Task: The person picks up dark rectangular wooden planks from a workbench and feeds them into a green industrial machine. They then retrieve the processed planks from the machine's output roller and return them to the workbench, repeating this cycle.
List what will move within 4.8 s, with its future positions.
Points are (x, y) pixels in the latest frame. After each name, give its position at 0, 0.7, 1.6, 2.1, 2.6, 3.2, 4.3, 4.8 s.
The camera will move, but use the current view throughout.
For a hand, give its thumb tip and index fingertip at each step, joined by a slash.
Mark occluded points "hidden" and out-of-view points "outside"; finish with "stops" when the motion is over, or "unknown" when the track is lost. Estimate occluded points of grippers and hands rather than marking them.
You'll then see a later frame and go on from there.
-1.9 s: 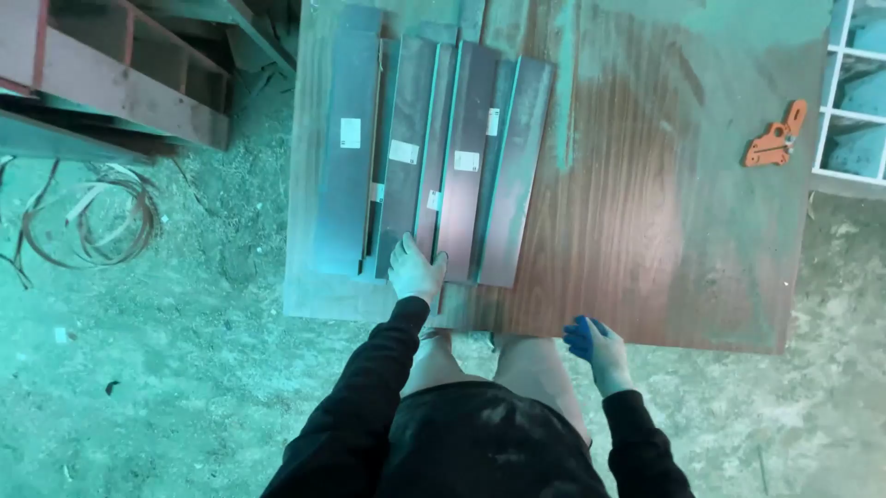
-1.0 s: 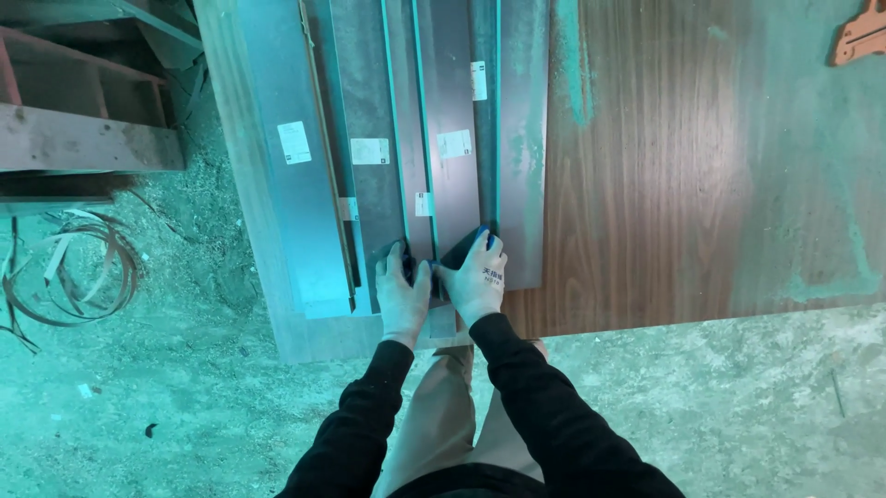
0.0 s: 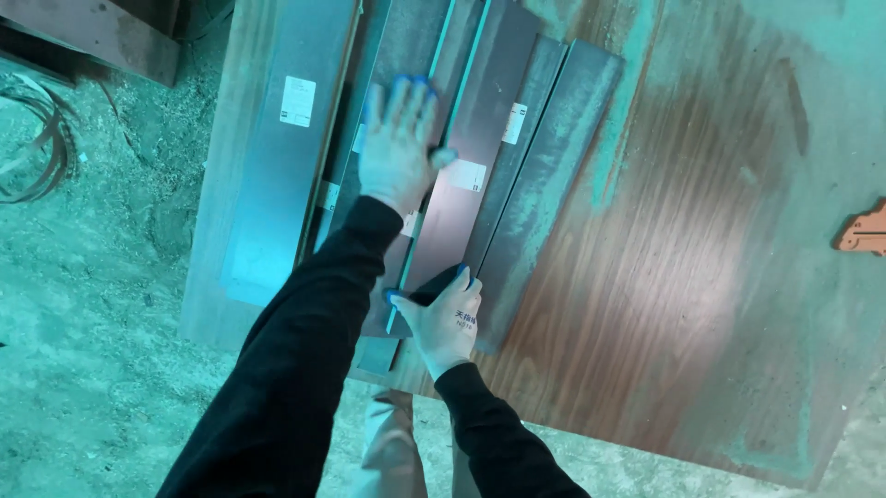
dark plank with central white label: (468, 169) (499, 162) (538, 187) (548, 184) (555, 200) (557, 220) (544, 380) outside
dark plank with off-center white label: (418, 208) (418, 208) (463, 191) (491, 179) (492, 204) (486, 211) (458, 213) (442, 216)
left hand: (460, 152)/(437, 94) (416, 310)/(361, 274) (451, 315)/(421, 301) (465, 309)/(450, 300) (489, 324)/(481, 311) (480, 333)/(464, 307) (489, 347)/(502, 326) outside
right hand: (393, 298)/(468, 267) (459, 311)/(480, 267) (531, 334)/(516, 287) (523, 318)/(537, 276) (526, 320)/(527, 284) (534, 328)/(528, 299) outside outside

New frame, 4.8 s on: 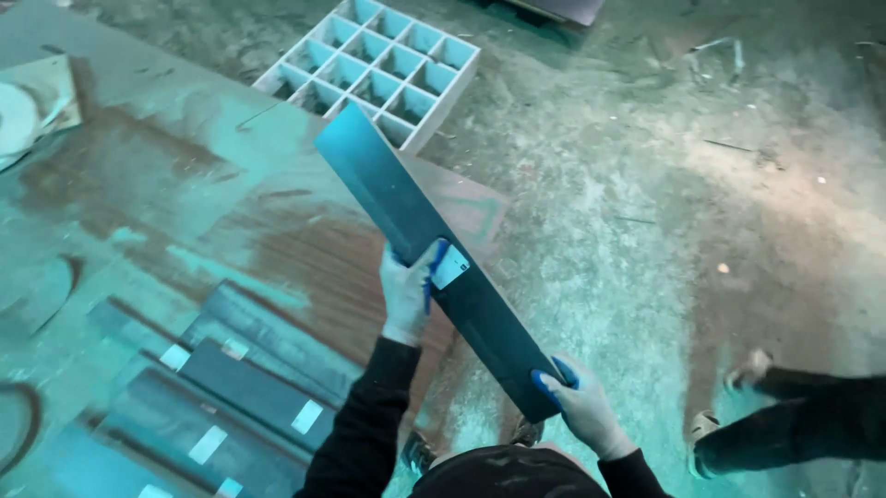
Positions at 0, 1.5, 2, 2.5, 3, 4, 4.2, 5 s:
dark plank with central white label: (440, 263) (636, 130) (588, 101) (511, 186) (436, 250) (352, 270) stops
dark plank with off-center white label: (270, 397) (270, 397) (270, 397) (270, 397) (270, 397) (349, 270) (400, 228) (381, 237)
left hand: (441, 242)/(417, 226) (572, 89)/(574, 93) (558, 87)/(552, 87) (560, 166)/(553, 173) (467, 269)/(467, 284) (446, 314)/(410, 335) (427, 321)/(388, 324) (373, 364)/(325, 385)
right hand: (537, 369)/(528, 363) (790, 197)/(761, 189) (684, 110)/(693, 78) (578, 157)/(553, 160) (476, 272)/(478, 278) (382, 282)/(383, 279) (413, 244)/(417, 248) (394, 247)/(389, 221)

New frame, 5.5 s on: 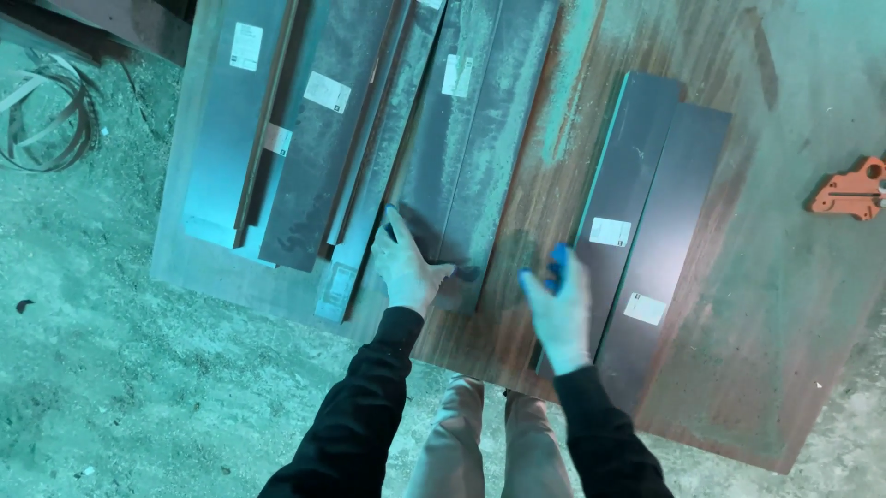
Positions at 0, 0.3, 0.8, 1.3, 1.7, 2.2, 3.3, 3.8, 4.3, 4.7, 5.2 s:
dark plank with white label near one end: (440, 145) (458, 154) (472, 145) (474, 200) (627, 258) (637, 247) outside outside outside outside outside
plain dark wooden plank: (496, 155) (508, 164) (528, 155) (605, 241) (707, 300) (696, 282) (664, 296) (664, 296) hidden hidden hidden
left hand: (449, 269)/(388, 209) (463, 269)/(416, 223) (459, 268)/(442, 248) (455, 301)/(455, 285) (594, 332)/(591, 314) (617, 326)/(587, 307) unknown
right hand: (520, 277)/(560, 251) (486, 256)/(527, 255) (502, 261)/(516, 251) (592, 330)/(586, 323) (684, 383)/(681, 377) (705, 376)/(717, 362) outside outside outside outside outside

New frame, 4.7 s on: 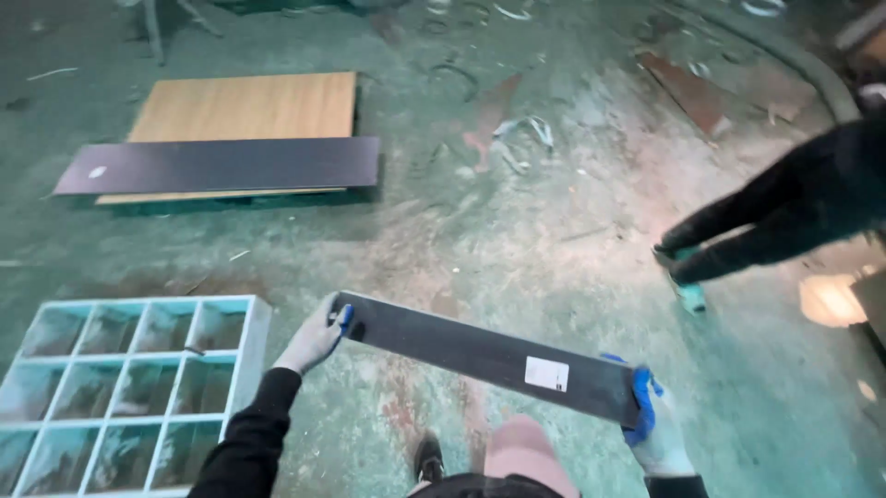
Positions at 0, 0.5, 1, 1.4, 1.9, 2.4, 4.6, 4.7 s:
dark plank with white label near one end: (487, 357) (544, 243) (574, 144) (625, 93) (746, 110) outside outside outside
left hand: (345, 303)/(340, 291) (426, 210)/(431, 238) (477, 140)/(471, 153) (559, 53)/(551, 61) (709, 61)/(692, 70) (860, 44)/(857, 25) outside outside
right hand: (639, 363)/(603, 359) (683, 208)/(657, 218) (679, 96)/(674, 108) (702, 97)/(727, 119) (789, 152)/(846, 167) outside outside (883, 152)/(872, 180)

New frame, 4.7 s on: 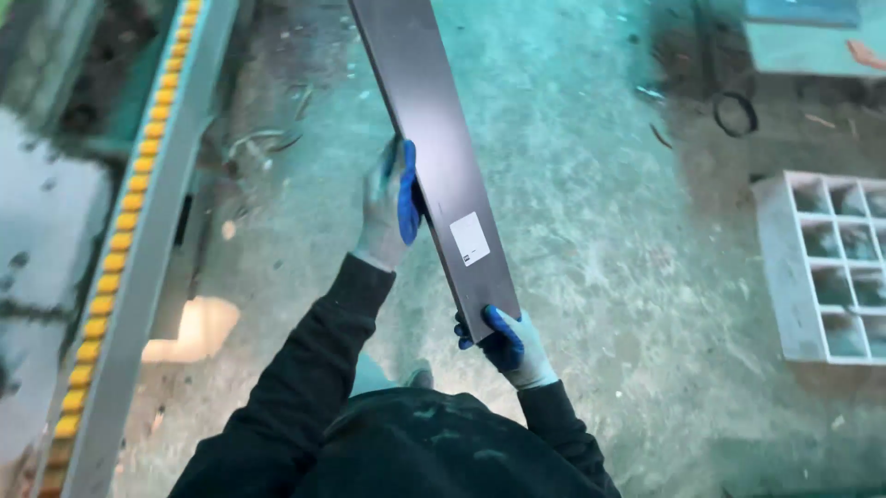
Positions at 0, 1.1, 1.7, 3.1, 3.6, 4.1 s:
dark plank with white label near one end: (438, 152) (757, 60) outside outside outside outside
left hand: (405, 149)/(415, 138) (778, 26)/(769, 35) outside outside outside outside
right hand: (490, 309)/(468, 294) (773, 63)/(752, 72) outside outside outside outside

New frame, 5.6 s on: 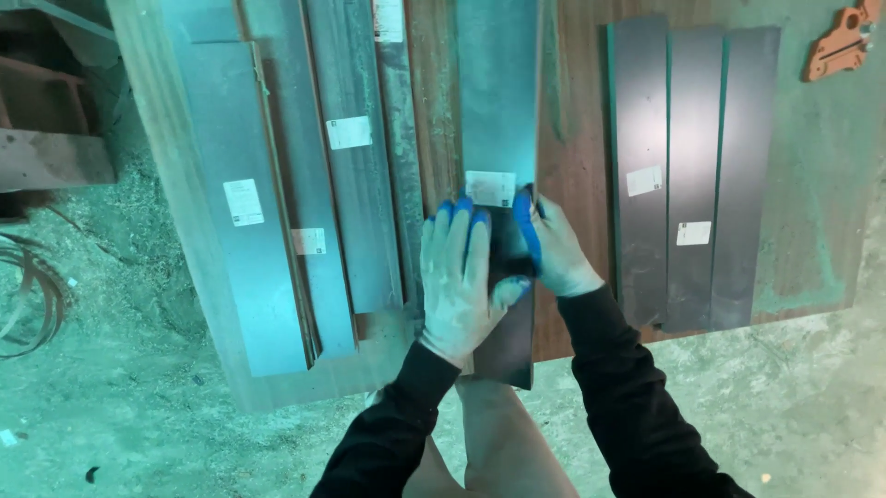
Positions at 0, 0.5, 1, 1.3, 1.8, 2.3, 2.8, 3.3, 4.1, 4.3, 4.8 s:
dark plank with central white label: (641, 174) (641, 174) (641, 174) (615, 183) (621, 178) (642, 170) (668, 184) (733, 164) (739, 148) (739, 148) hidden
plain dark wooden plank: (745, 180) (745, 180) (745, 180) (745, 180) (745, 180) (724, 160) (739, 158) (793, 183) (761, 166) (758, 154) (758, 154)
dusty dark plank with central label: (496, 187) (542, 229) (465, 218) (479, 198) (479, 198) (479, 198) (479, 198) (479, 198) (462, 215) (487, 221) (668, 173)
left hand: (525, 278)/(488, 219) (487, 233)/(466, 192) (488, 242)/(454, 210) (637, 212)/(577, 180) (631, 197)/(583, 169) (637, 201)/(590, 168) (641, 255)/(608, 214) (720, 244)/(671, 202) (518, 262)/(445, 263) (530, 278)/(460, 264) (521, 303)/(504, 279)
right hand: (510, 194)/(493, 205) (520, 255)/(532, 235) (584, 248)/(634, 220) (617, 269)/(642, 234) (670, 279)/(736, 249) (712, 270)/(755, 250) (719, 264)/(763, 228) (762, 265)/(810, 224) (671, 250)/(737, 213) (603, 250)/(616, 207) (727, 178)/(662, 173)

